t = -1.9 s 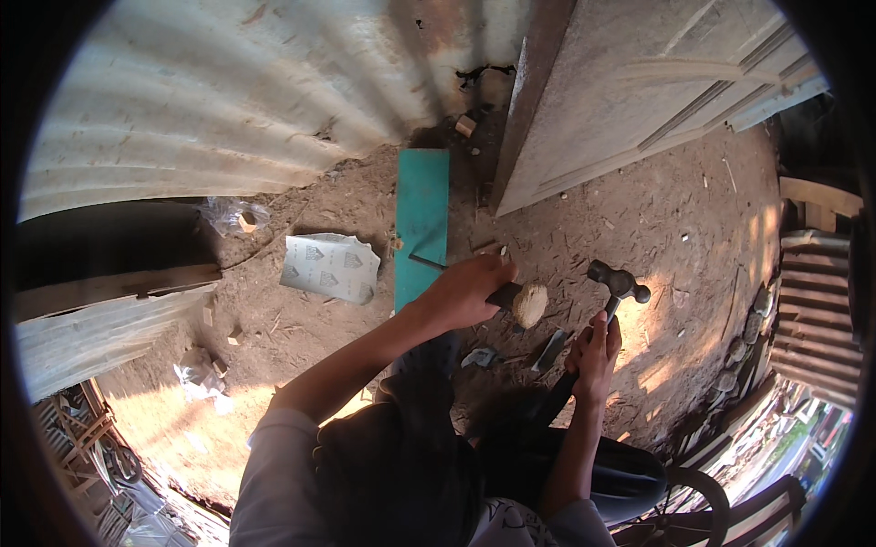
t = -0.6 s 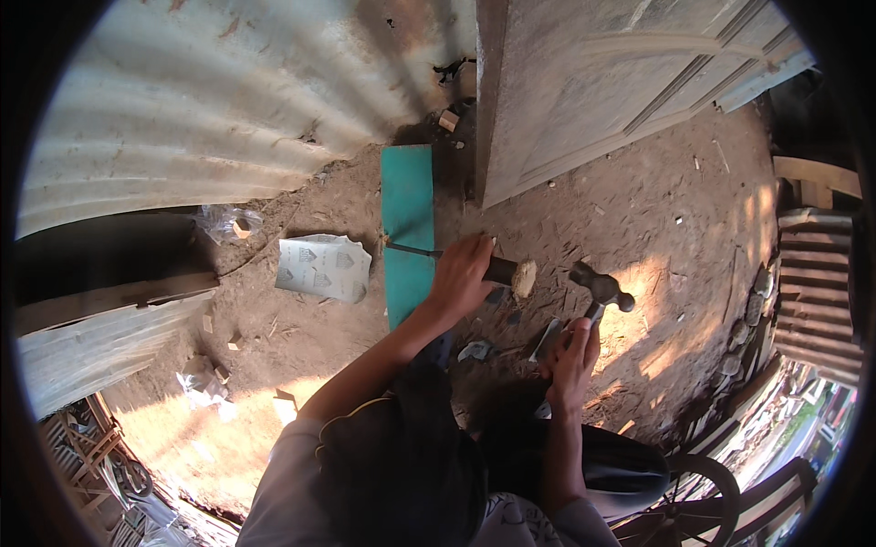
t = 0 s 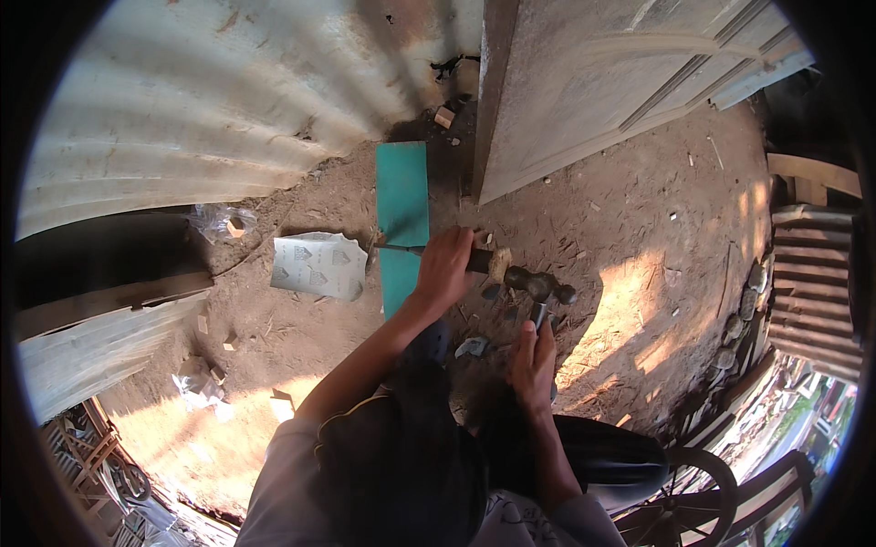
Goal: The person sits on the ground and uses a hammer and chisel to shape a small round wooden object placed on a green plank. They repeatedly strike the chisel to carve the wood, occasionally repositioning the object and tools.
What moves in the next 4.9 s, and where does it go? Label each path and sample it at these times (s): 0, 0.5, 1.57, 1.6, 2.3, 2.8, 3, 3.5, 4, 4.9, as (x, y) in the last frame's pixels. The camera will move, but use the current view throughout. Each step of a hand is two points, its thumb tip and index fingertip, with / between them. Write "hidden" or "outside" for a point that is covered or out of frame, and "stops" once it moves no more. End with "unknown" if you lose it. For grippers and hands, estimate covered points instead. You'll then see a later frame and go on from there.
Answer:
ball-peen hammer: (537, 316) (608, 308) (632, 299) (639, 296) (571, 307) (600, 300) (652, 319) (562, 295) stops
wood-handled chisel: (445, 256) (452, 274) (456, 244) (453, 241) (454, 245) (455, 242) (458, 237) (460, 245) (453, 249) (448, 252)
left hand: (472, 269)/(476, 249) (473, 295)/(490, 275) (476, 255)/(484, 236) (475, 251)/(482, 233) (477, 254)/(485, 230) (482, 251)/(485, 232) (486, 244)/(488, 226) (488, 255)/(493, 237) (485, 260)/(491, 242) (480, 256)/(486, 244)
right hand: (539, 324)/(529, 324) (605, 308)/(587, 319) (630, 300)/(609, 310) (635, 299)/(613, 310) (563, 312)/(551, 325) (592, 304)/(578, 317) (648, 316)/(622, 317) (570, 298)/(555, 307) (550, 300)/(540, 315) (555, 295)/(546, 310)

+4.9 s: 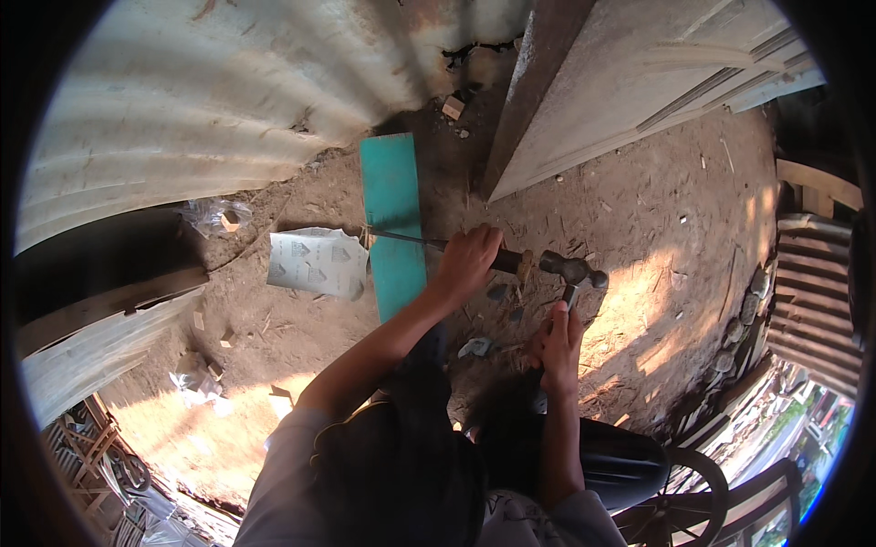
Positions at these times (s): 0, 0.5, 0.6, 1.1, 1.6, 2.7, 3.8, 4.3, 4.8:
ball-peen hammer: (567, 299) (579, 294) (607, 294) (594, 286) (591, 292) (600, 297) (590, 325) (557, 312) (580, 324)
wood-handled chisel: (454, 249) (451, 243) (450, 240) (426, 241) (445, 266) (428, 239) (444, 245) (443, 232) (444, 236)
left hand: (487, 254)/(495, 242) (477, 252)/(488, 234) (477, 247)/(488, 229) (450, 251)/(464, 225) (471, 298)/(495, 276) (452, 264)/(473, 240) (471, 264)/(486, 244) (476, 244)/(481, 227) (473, 247)/(480, 231)
right hand: (565, 300)/(554, 314) (576, 297)/(564, 313) (598, 293)/(582, 309) (590, 286)/(576, 303) (590, 292)/(573, 310) (596, 299)/(579, 315) (590, 326)/(566, 336) (546, 320)/(541, 327) (571, 325)/(556, 327)

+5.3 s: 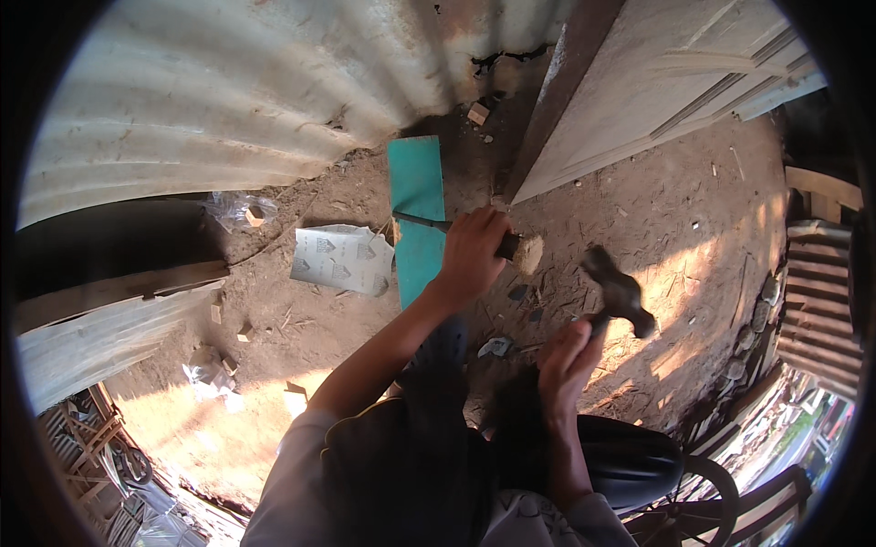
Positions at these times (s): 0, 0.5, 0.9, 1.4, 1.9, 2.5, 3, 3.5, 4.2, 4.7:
ball-peen hammer: (597, 325) (589, 316) (608, 311) (587, 306) (599, 303) (592, 300) (566, 301) (573, 292) (566, 292) (563, 294)
wood-handled chisel: (468, 234) (464, 245) (459, 241) (421, 248) (460, 244) (451, 209) (450, 212) (414, 223) (446, 203) (434, 203)
left hand: (498, 249)/(504, 234) (495, 253)/(500, 238) (490, 253)/(495, 240) (448, 255)/(451, 236) (486, 263)/(497, 245) (468, 227)/(484, 203) (467, 222)/(482, 201) (443, 234)/(448, 217) (469, 218)/(480, 202) (458, 218)/(472, 204)
right hand: (583, 323)/(580, 304) (581, 319)/(569, 315) (601, 311)/(583, 329) (580, 307)/(567, 324) (595, 302)/(579, 324) (588, 301)/(573, 319) (551, 303)/(543, 303) (558, 292)/(546, 293) (554, 293)/(542, 292) (549, 294)/(535, 297)

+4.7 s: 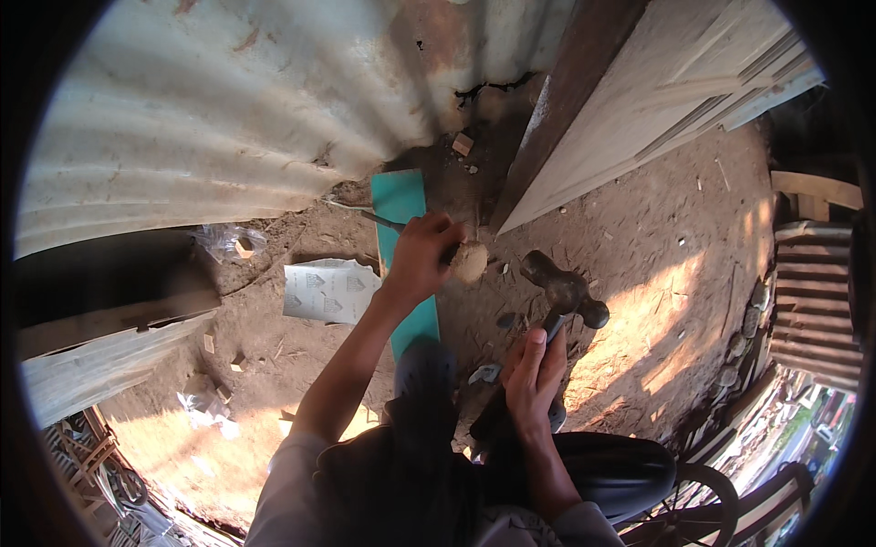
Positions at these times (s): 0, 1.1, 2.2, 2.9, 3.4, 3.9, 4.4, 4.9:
ball-peen hammer: (550, 327) (548, 326) (549, 330) (581, 333) (602, 330) (562, 305) (614, 308) (569, 298)
wood-handled chisel: (423, 238) (324, 219) (415, 298) (460, 270) (457, 257) (456, 254) (464, 252) (459, 258)
left hand: (446, 253)/(460, 239) (340, 204)/(322, 199) (465, 302)/(446, 299) (504, 281)/(497, 261) (494, 267)/(493, 245) (501, 259)/(498, 238) (510, 255)/(502, 246) (509, 268)/(496, 257)
right hand: (537, 328)/(524, 330) (537, 330)/(523, 327) (543, 331)/(533, 351) (580, 335)/(560, 346) (597, 333)/(574, 342) (558, 306)/(549, 322) (608, 307)/(585, 320) (570, 303)/(561, 319)

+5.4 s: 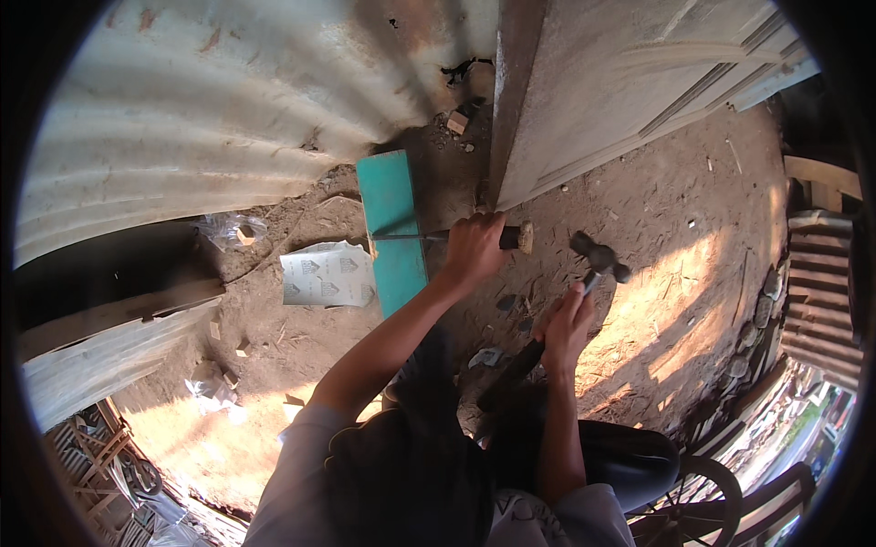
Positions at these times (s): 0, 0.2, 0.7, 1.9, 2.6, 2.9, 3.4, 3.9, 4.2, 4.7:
ball-peen hammer: (587, 283) (582, 281) (587, 275) (602, 283) (600, 285) (602, 287) (610, 288) (603, 289) stops
wood-handled chisel: (456, 238) (451, 241) (431, 241) (451, 239) (435, 237) (446, 244) (424, 235) (451, 241) (454, 235) (455, 232)
left hand: (505, 244)/(497, 232) (500, 250)/(490, 236) (476, 245)/(476, 224) (501, 249)/(507, 229) (480, 245)/(483, 220) (495, 262)/(503, 238) (476, 244)/(478, 216) (501, 252)/(506, 228) (503, 245)/(508, 221) (504, 242)/(509, 219)
right hand: (576, 283)/(560, 296) (581, 283)/(564, 301) (585, 276)/(568, 295) (601, 285)/(582, 298) (598, 286)/(576, 302) (600, 290)/(578, 304) stops

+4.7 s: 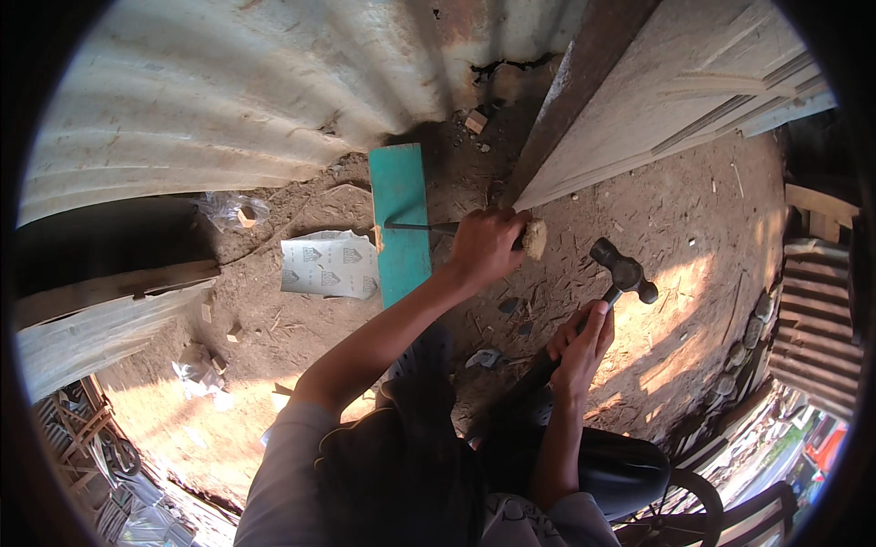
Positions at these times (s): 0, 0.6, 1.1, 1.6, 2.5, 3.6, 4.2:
ball-peen hammer: (608, 299) (620, 282) (591, 277) (590, 281) (606, 295) (597, 298) (560, 290)
wood-handled chisel: (467, 231) (458, 226) (443, 230) (456, 227) (455, 230) (454, 224) (445, 226)
left hand: (514, 245)/(522, 223) (512, 236)/(511, 220) (494, 242)/(500, 218) (507, 246)/(516, 223) (507, 249)/(514, 227) (504, 240)/(513, 217) (494, 244)/(504, 217)
right hand: (606, 302)/(583, 314) (610, 285)/(589, 300) (587, 280)/(570, 298) (586, 285)/(568, 303) (606, 298)/(582, 311) (594, 299)/(572, 313) (556, 295)/(542, 312)

